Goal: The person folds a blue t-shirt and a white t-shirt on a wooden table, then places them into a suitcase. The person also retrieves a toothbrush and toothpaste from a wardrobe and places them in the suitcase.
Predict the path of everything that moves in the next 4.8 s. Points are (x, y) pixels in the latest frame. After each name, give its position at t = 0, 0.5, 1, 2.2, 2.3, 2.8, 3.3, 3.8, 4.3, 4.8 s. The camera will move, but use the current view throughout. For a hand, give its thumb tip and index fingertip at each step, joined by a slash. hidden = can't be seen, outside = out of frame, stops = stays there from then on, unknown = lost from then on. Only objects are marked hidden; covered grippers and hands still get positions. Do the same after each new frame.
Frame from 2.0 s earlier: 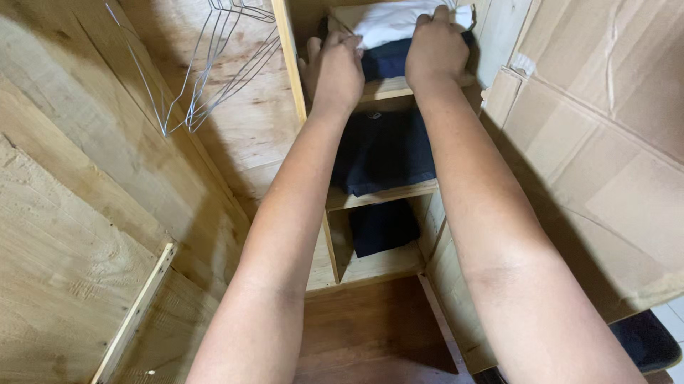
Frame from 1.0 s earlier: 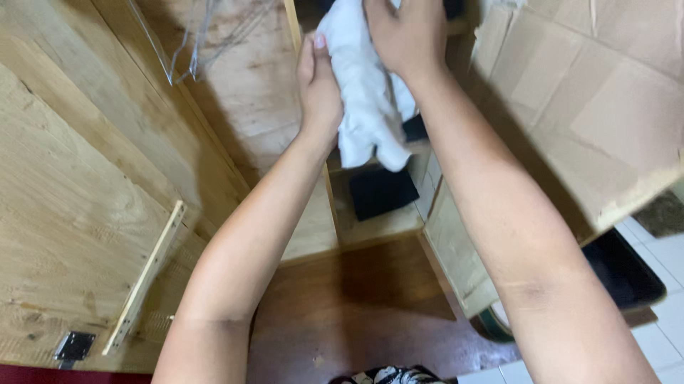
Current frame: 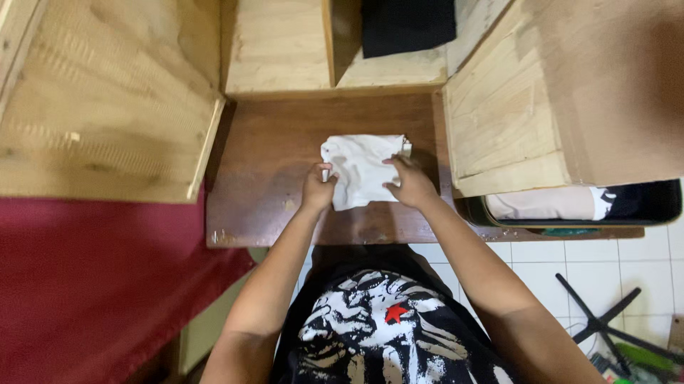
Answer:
white t-shirt with dog print: (363, 169) (362, 168) (363, 170) (360, 148) (357, 146) (353, 147) (331, 182) (346, 169) (328, 179) (334, 172)
left hand: (338, 173)/(332, 166) (343, 219)/(338, 194) (339, 182)/(336, 170) (322, 132)/(312, 121) (314, 123)/(311, 107) (303, 105)/(315, 98) (310, 148)/(320, 142) (297, 180)/(294, 152) (238, 127)/(230, 131) (235, 137)/(230, 143)
right hand: (386, 185)/(387, 160) (392, 198)/(385, 192) (384, 134)/(385, 130) (417, 105)/(413, 115) (419, 96)/(413, 107) (436, 83)/(425, 81) (346, 170)/(362, 131) (429, 108)/(425, 106) (394, 155)/(417, 135) (451, 113)/(451, 111)

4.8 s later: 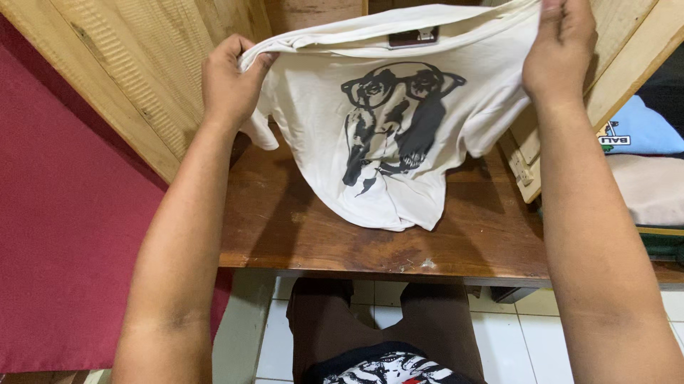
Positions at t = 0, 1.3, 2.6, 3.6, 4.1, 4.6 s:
white t-shirt with dog print: (385, 123) (365, 189) (359, 211) (363, 212) (376, 209) (379, 214)
left hand: (269, 53)/(260, 63) (215, 9)/(228, 19) (275, 134)/(266, 137) (339, 144)/(346, 134) (362, 108)/(366, 102) (372, 133)/(365, 135)
right hand: (549, 4)/(547, 11) (552, 17)/(566, 6) (453, 128)/(451, 120) (431, 144)/(440, 112) (437, 145)/(447, 151) (444, 127)/(456, 121)

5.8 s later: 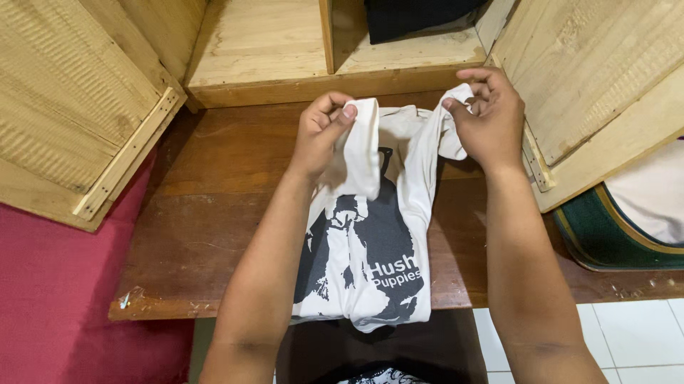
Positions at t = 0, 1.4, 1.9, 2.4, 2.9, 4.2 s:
white t-shirt with dog print: (369, 219) (371, 215) (366, 213) (366, 218) (364, 216) (363, 191)
left hand: (353, 108)/(355, 106) (350, 105)/(352, 107) (378, 126)/(382, 129) (375, 115)/(377, 114) (372, 113)/(374, 111) (295, 142)/(276, 139)
right hand: (447, 100)/(460, 74) (472, 81)/(474, 77) (427, 93)/(422, 100) (399, 108)/(387, 123) (389, 125)/(380, 118) (499, 30)/(488, 28)

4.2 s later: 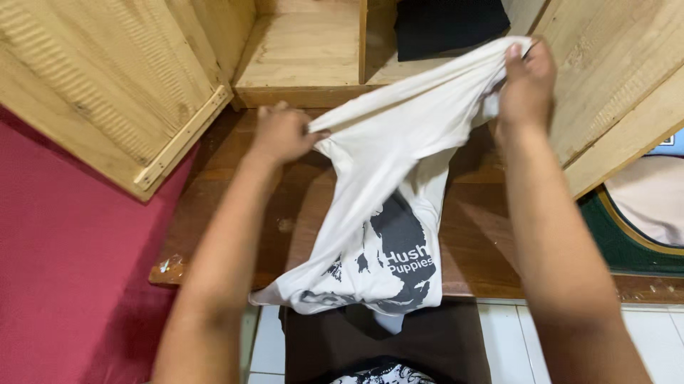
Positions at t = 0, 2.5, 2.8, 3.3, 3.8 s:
white t-shirt with dog print: (385, 187) (378, 234) (371, 181) (360, 204) (364, 222)
left hand: (326, 139)/(309, 136) (193, 30)/(203, 30) (268, 59)/(256, 53) (298, 98)/(289, 92) (328, 152)/(323, 141)

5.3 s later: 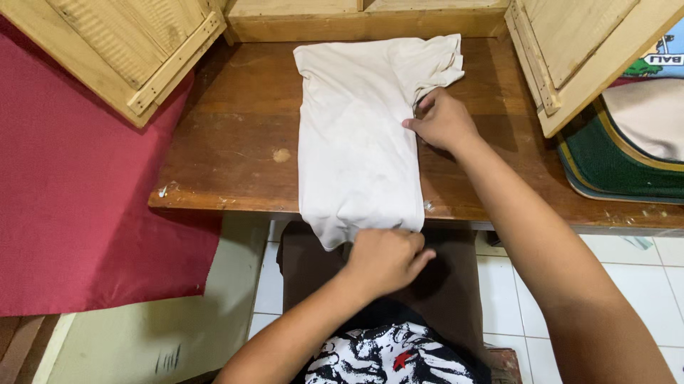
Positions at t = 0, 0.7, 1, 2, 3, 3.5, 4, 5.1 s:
left hand: (432, 251)/(411, 250) (364, 112)/(340, 66) (343, 62)/(318, 49) (374, 90)/(368, 67) (352, 72)/(343, 53) (366, 89)/(384, 63) (348, 65)/(338, 31) (322, 68)/(311, 69)
right hand: (406, 122)/(424, 108) (393, 83)/(413, 71) (402, 80)/(395, 49) (452, 63)/(463, 63) (399, 51)/(395, 31) (397, 73)/(385, 51) (384, 88)/(392, 56) (414, 65)/(428, 65)

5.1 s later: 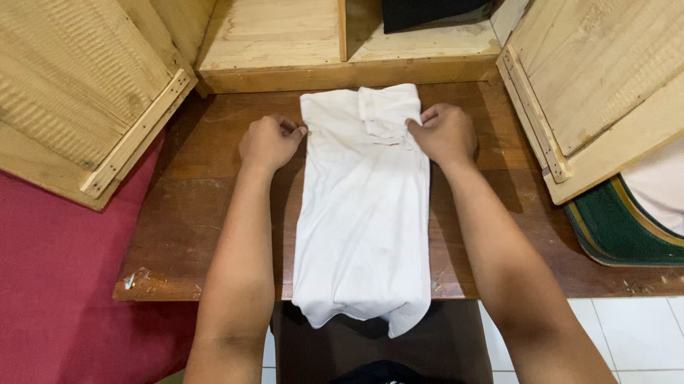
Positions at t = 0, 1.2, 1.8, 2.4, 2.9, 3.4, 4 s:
white t-shirt with dog print: (364, 205) (373, 205) (380, 221) (382, 260) (387, 184) (378, 160) (383, 158)
left hand: (307, 132)/(295, 131) (329, 213)/(339, 196) (328, 329)/(353, 329) (336, 358)/(340, 340) (337, 130)/(340, 129) (339, 119)/(335, 125) (330, 119)/(321, 128)
right hand: (407, 124)/(422, 123) (411, 266)/(394, 238) (430, 325)/(406, 319) (466, 323)/(452, 303) (477, 157)/(468, 155) (409, 164)/(416, 127) (456, 106)/(456, 111)

